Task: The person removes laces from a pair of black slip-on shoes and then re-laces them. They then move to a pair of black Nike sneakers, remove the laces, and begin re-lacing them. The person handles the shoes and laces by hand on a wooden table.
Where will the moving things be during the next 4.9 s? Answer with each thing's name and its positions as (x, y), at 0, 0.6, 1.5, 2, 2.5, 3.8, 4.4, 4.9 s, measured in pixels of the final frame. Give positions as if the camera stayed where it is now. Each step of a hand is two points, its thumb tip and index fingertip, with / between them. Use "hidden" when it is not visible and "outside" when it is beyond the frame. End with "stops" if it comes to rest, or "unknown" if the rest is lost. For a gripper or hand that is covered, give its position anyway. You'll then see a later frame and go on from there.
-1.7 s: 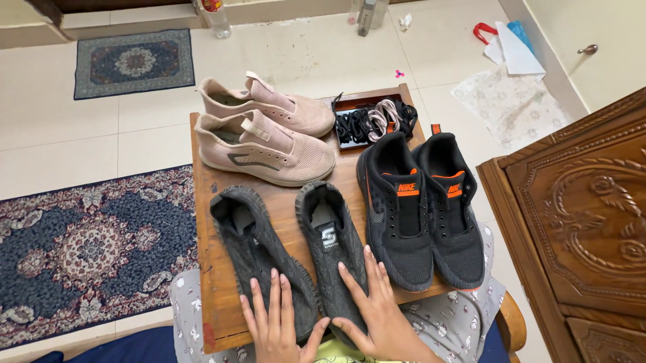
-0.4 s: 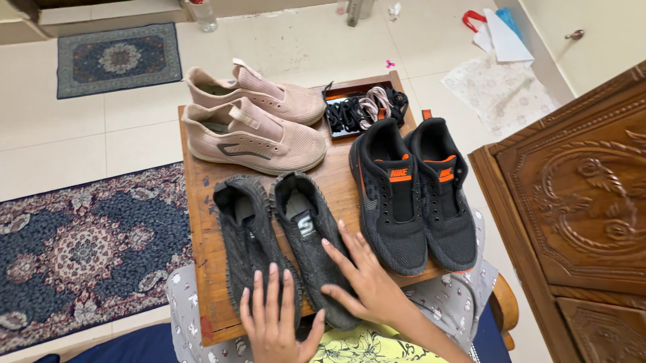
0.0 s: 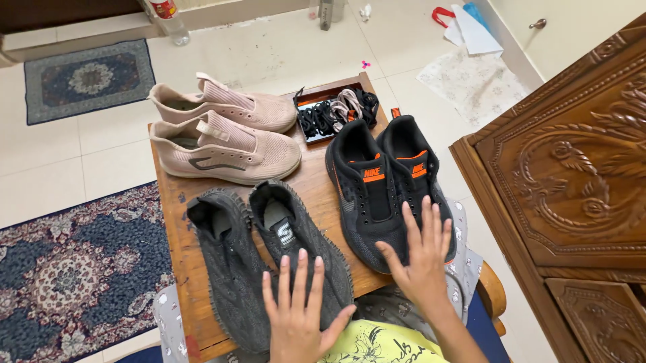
left hand: (351, 308)/(315, 263) (351, 308)/(324, 262) (228, 160)/(202, 127) (225, 167)/(203, 133) (227, 190)/(194, 169) (364, 320)/(325, 277) (351, 321)/(318, 279) (333, 327)/(303, 286)
right hand: (379, 245)/(405, 205) (374, 246)/(402, 209) (253, 147)/(263, 105) (259, 149)/(267, 111) (266, 149)/(277, 114) (332, 270)/(326, 236) (328, 259)/(322, 239) (394, 205)/(423, 154)

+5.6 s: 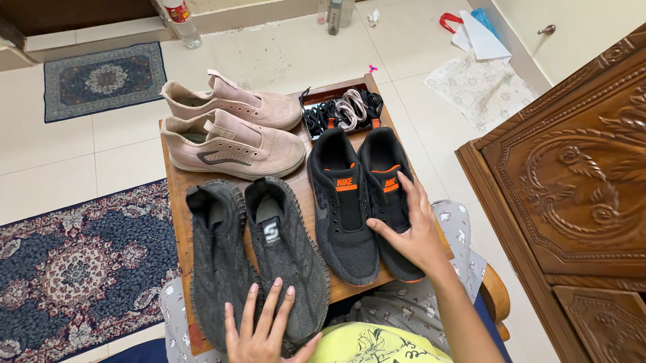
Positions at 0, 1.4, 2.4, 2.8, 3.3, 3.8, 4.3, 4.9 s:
dark grey slip-on shoe: (218, 260) (197, 255) (212, 251) (215, 250) (202, 243) (176, 177) (197, 120) (203, 110)
dark grey slip-on shoe: (285, 254) (263, 259) (282, 259) (282, 257) (268, 251) (241, 180) (254, 147) (242, 154)
pink knit sneaker: (234, 147) (234, 147) (245, 151) (245, 151) (233, 136) (255, 49) (321, 63) (310, 104)
pink knit sneaker: (234, 103) (234, 103) (215, 106) (219, 106) (210, 87) (315, 92) (368, 101) (364, 133)
black and orange Nike sneaker: (342, 207) (327, 216) (306, 243) stops
black and orange Nike sneaker: (391, 202) (378, 216) (365, 240) stops
left hand: (316, 336)/(290, 294) (284, 344)/(262, 298) (272, 229)/(240, 213) (266, 228)/(241, 221) (231, 226)/(220, 224) (216, 139)/(205, 145) (259, 100)/(254, 99) (273, 114)/(277, 88)
right hand: (369, 224)/(402, 173) (351, 224)/(386, 169) (252, 145)/(225, 125) (249, 162)/(229, 125) (238, 114)/(230, 101) (281, 18)/(296, 10) (352, 48)/(365, 33) (346, 89)/(358, 80)

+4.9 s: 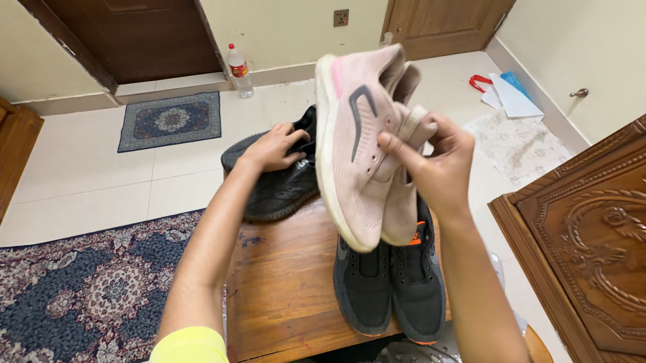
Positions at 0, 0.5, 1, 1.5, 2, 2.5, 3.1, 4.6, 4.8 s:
dark grey slip-on shoe: (257, 149) (254, 149) (270, 145) (258, 157) stops
pink knit sneaker: (355, 149) (350, 182) (394, 179) (387, 187) (270, 273) (235, 314) (245, 306) (250, 308) (250, 308)
pink knit sneaker: (402, 176) (390, 204) (420, 215) (414, 222) (317, 236) (277, 259) (270, 250) (257, 257) (257, 257)
black and orange Nike sneaker: (364, 274) (364, 274) (364, 274) (364, 274) (364, 274) (364, 274) (364, 274) (362, 243) (360, 244)
left hand: (316, 156)/(321, 134) (310, 123)/(312, 106) (305, 134)/(294, 133) (295, 139)/(281, 143) (180, 113)/(215, 124) (104, 249)/(148, 235) (150, 266)/(187, 250) (401, 313)/(382, 262) (400, 315)/(380, 265)
right hand: (386, 139)/(397, 132) (381, 173)/(392, 167) (422, 179)/(436, 162) (418, 186)/(433, 167) (306, 269)/(309, 244) (263, 315)/(250, 303) (272, 302)/(260, 296) (429, 253)/(436, 230) (426, 258)/(430, 234)

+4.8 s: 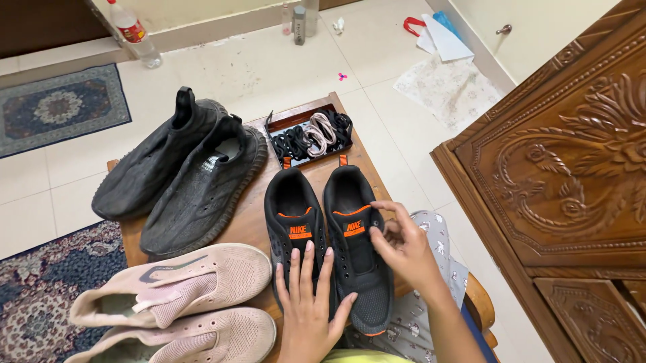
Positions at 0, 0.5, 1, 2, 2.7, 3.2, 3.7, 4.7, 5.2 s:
flat black shoelace: (341, 127) (343, 131) (352, 129) (304, 132) (235, 209) (277, 216) (327, 224) (360, 218) (283, 259)
left hand: (353, 295)/(327, 252) (353, 296)/(329, 255) (339, 277)/(324, 243) (238, 154)/(266, 163) outside unknown
right hand: (373, 232)/(374, 206) (346, 141)/(350, 137) (367, 122)/(363, 116) (348, 129)/(339, 119) (360, 132)/(353, 124) (401, 129)/(397, 119) (442, 121)/(443, 112) (378, 170)/(374, 158) (394, 198)/(388, 186)

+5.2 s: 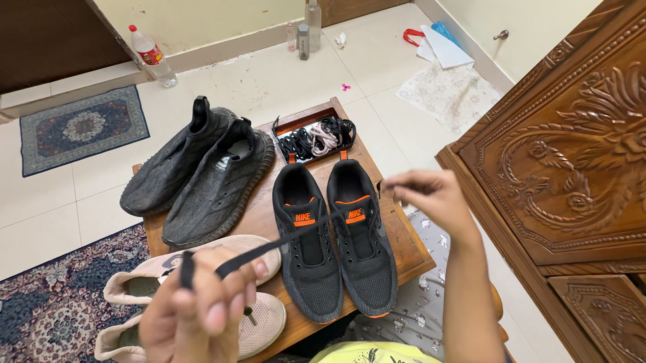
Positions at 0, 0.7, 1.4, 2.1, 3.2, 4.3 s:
flat black shoelace: (288, 238) (273, 250) (365, 251) (337, 274) (335, 274) (341, 272)
left hand: (174, 292)/(214, 311) (336, 256)/(351, 276) (224, 277)/(249, 270) (277, 289)/(287, 285) (295, 280)/(293, 279) (316, 263)/(317, 254)
right hand: (394, 192)/(388, 181) (364, 260)/(356, 247) (525, 194)/(514, 181) (396, 254)/(392, 240) (348, 288)/(340, 263) (356, 246)/(354, 240)

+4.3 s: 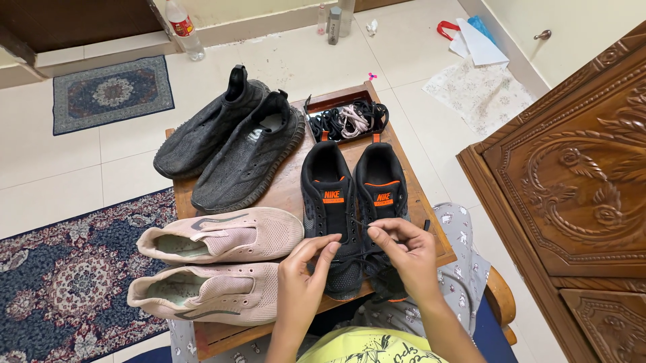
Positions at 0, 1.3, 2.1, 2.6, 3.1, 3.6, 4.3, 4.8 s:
flat black shoelace: (358, 257) (361, 247) (328, 227) (291, 242) (280, 237) (304, 256) (268, 234) (269, 234)
left hand: (336, 245)/(337, 237) (356, 253)/(356, 255) (363, 255)/(362, 252) (110, 268)/(124, 271) (360, 262)/(359, 261) (262, 260)/(261, 266) (329, 236)/(334, 228) (344, 249)/(352, 244)
right hand: (374, 234)/(373, 228) (377, 248)/(377, 243) (385, 239)/(385, 234) (444, 228)/(446, 224) (377, 252)/(376, 244) (420, 243)/(423, 240) (359, 239)/(372, 237) (350, 263)/(365, 232)

